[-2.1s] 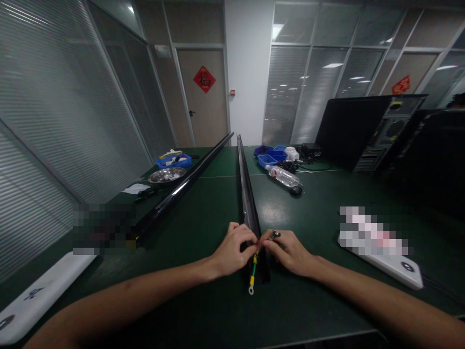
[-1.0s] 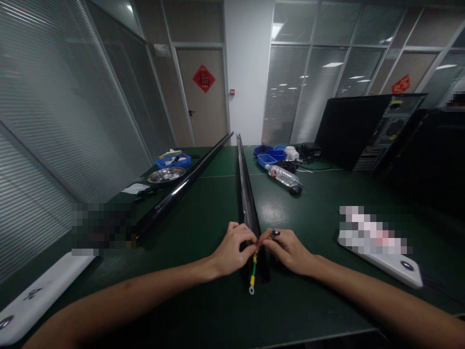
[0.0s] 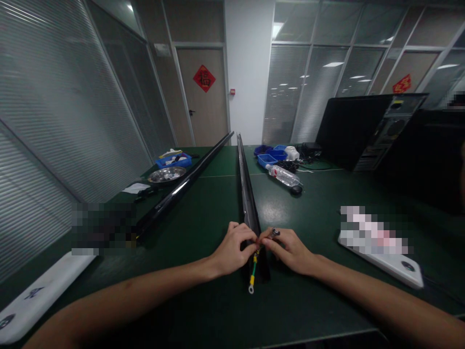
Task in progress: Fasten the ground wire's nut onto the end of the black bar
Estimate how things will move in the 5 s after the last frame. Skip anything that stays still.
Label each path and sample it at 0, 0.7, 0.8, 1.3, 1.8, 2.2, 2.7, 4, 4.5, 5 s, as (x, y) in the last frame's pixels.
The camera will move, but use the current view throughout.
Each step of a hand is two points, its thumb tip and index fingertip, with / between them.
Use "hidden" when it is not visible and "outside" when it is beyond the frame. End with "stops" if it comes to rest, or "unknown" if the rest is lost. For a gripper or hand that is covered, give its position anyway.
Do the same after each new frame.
right hand: (264, 242)/(260, 246) (267, 238)/(255, 241) (266, 238)/(255, 239) (271, 233)/(261, 229) (268, 233)/(264, 234) (268, 236)/(263, 237) stops

